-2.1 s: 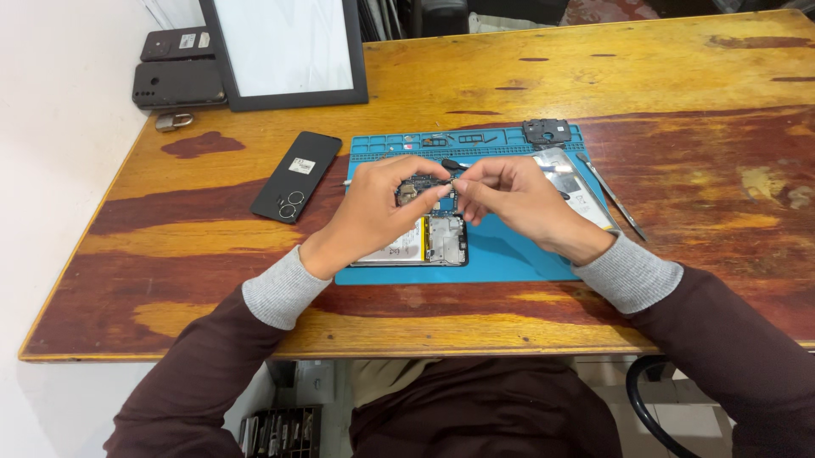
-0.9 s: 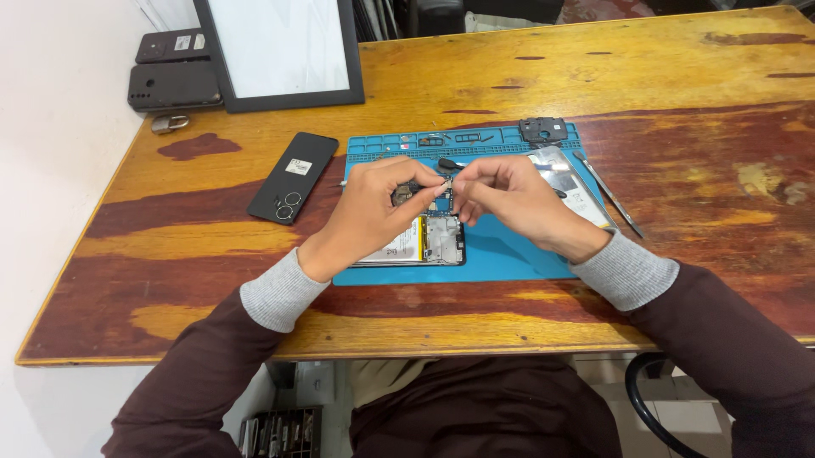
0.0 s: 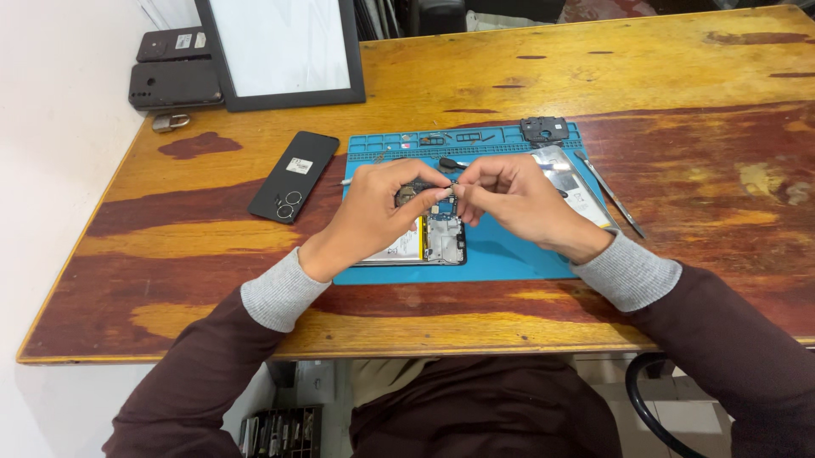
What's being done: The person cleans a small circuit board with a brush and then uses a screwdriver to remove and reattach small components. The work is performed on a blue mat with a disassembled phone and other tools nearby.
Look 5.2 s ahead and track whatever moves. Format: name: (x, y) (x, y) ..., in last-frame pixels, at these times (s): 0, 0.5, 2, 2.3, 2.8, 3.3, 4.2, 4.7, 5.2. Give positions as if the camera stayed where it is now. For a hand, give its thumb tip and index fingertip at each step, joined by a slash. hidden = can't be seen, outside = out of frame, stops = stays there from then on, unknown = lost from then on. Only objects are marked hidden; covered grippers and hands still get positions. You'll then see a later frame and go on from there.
left hand: (445, 196)/(443, 184) (441, 192)/(439, 183) (444, 190)/(445, 181) (441, 188)/(443, 183) (446, 194)/(445, 180) (443, 187)/(443, 177) (442, 187)/(442, 180) (445, 188)/(450, 170) (435, 172)/(446, 167)

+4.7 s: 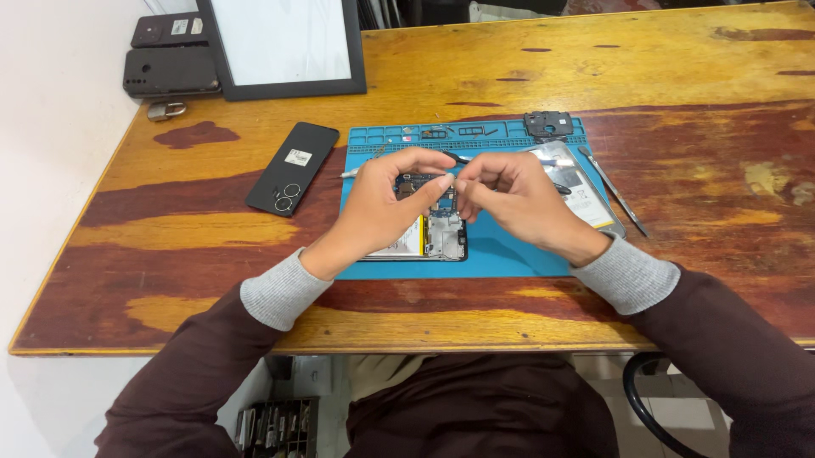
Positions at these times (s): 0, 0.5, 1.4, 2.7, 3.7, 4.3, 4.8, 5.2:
small blue circuit board: (427, 191) (428, 187) (411, 172) (411, 171) (416, 164) (417, 166) (408, 170) (405, 168)
black-handled cleaning brush: (458, 159) (458, 159) (494, 173) (472, 173) (471, 173) (449, 195) (451, 200) (486, 172)
left hand: (447, 183)/(452, 165) (437, 167)/(448, 162) (419, 171)/(416, 136) (414, 156)/(413, 138) (405, 151)/(410, 125) (405, 152)/(413, 136) (396, 155)/(400, 142) (403, 149)/(401, 134)
right hand: (461, 185)/(457, 194) (461, 170)/(459, 189) (503, 184)/(509, 166) (481, 175)/(485, 183) (471, 178)/(478, 183) (453, 200)/(464, 207) (454, 207)/(463, 215) (480, 180)/(493, 173)

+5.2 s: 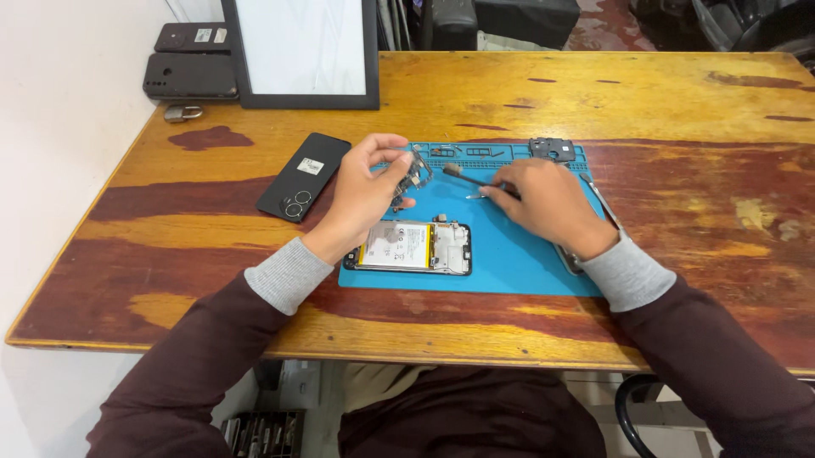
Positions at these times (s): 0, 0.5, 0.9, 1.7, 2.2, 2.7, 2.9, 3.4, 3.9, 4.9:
small blue circuit board: (410, 178) (422, 194) (433, 203) (467, 195) (466, 183) (470, 195) (470, 198) stops
left hand: (409, 160)/(408, 145) (433, 188)/(433, 165) (440, 194)/(452, 178) (448, 192)/(451, 177) (451, 196)/(456, 176) stops
right hand: (481, 193)/(494, 187) (453, 226)/(458, 222) (470, 194)/(459, 193) (472, 187)/(470, 173) (468, 188)/(467, 173) (471, 190)/(469, 177) stops

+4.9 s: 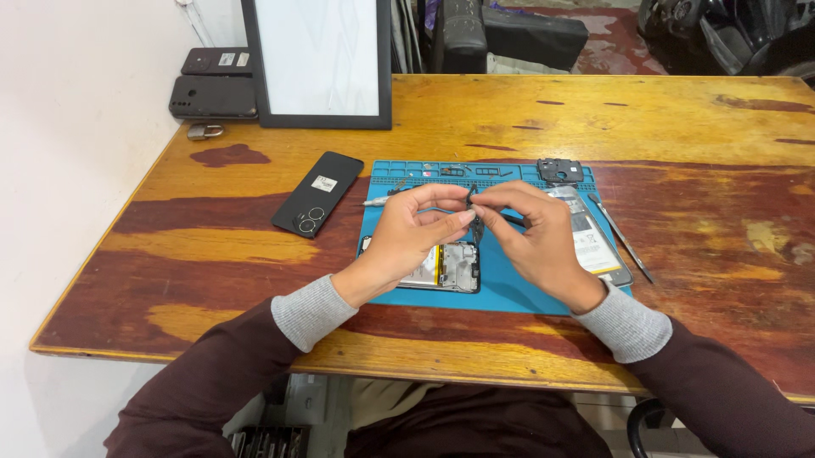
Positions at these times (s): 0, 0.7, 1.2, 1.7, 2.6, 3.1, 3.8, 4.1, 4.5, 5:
small blue circuit board: (475, 216) (471, 208) (468, 209) (468, 206) (459, 209) (404, 150) (428, 152) (448, 174) (457, 183) (463, 194)
tiny black camera module: hidden hidden hidden hidden (411, 234) (411, 234) (454, 198) (459, 176) (462, 181) (455, 180)
left hand: (465, 218)/(468, 195) (452, 206)/(460, 186) (448, 207)/(456, 184) (443, 192)/(451, 185) (430, 191)/(434, 188) (381, 138)/(390, 141) (395, 146)/(416, 148) (428, 171)/(441, 168) (442, 185)/(454, 174) (449, 194)/(457, 186)
right hand: (480, 211)/(478, 199) (489, 235)/(464, 187) (475, 244)/(464, 185) (484, 205)/(486, 173) (475, 205)/(470, 181) (427, 232)/(424, 215) (464, 205)/(461, 194) (467, 187)/(463, 172) (470, 193)/(467, 178) (466, 189)/(464, 181)

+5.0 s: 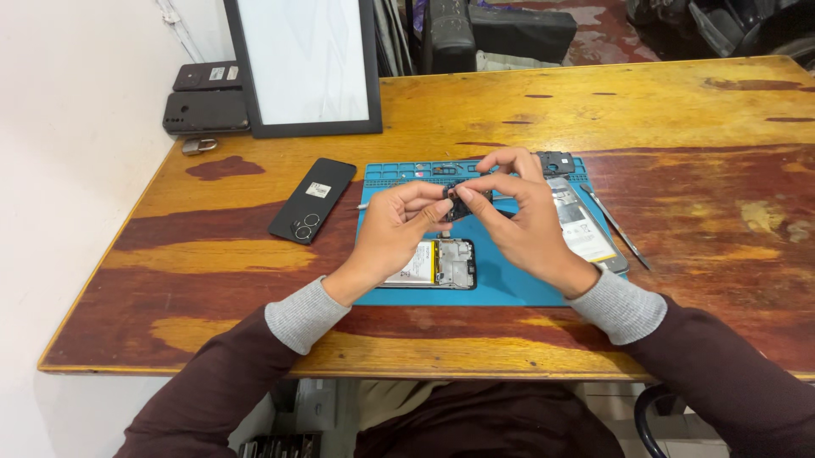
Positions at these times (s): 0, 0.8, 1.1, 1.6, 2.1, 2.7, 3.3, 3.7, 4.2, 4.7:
small blue circuit board: (461, 201) (461, 199) (459, 198) (469, 202) (473, 203) (477, 200) (467, 211) (466, 216) (465, 219) (468, 211)

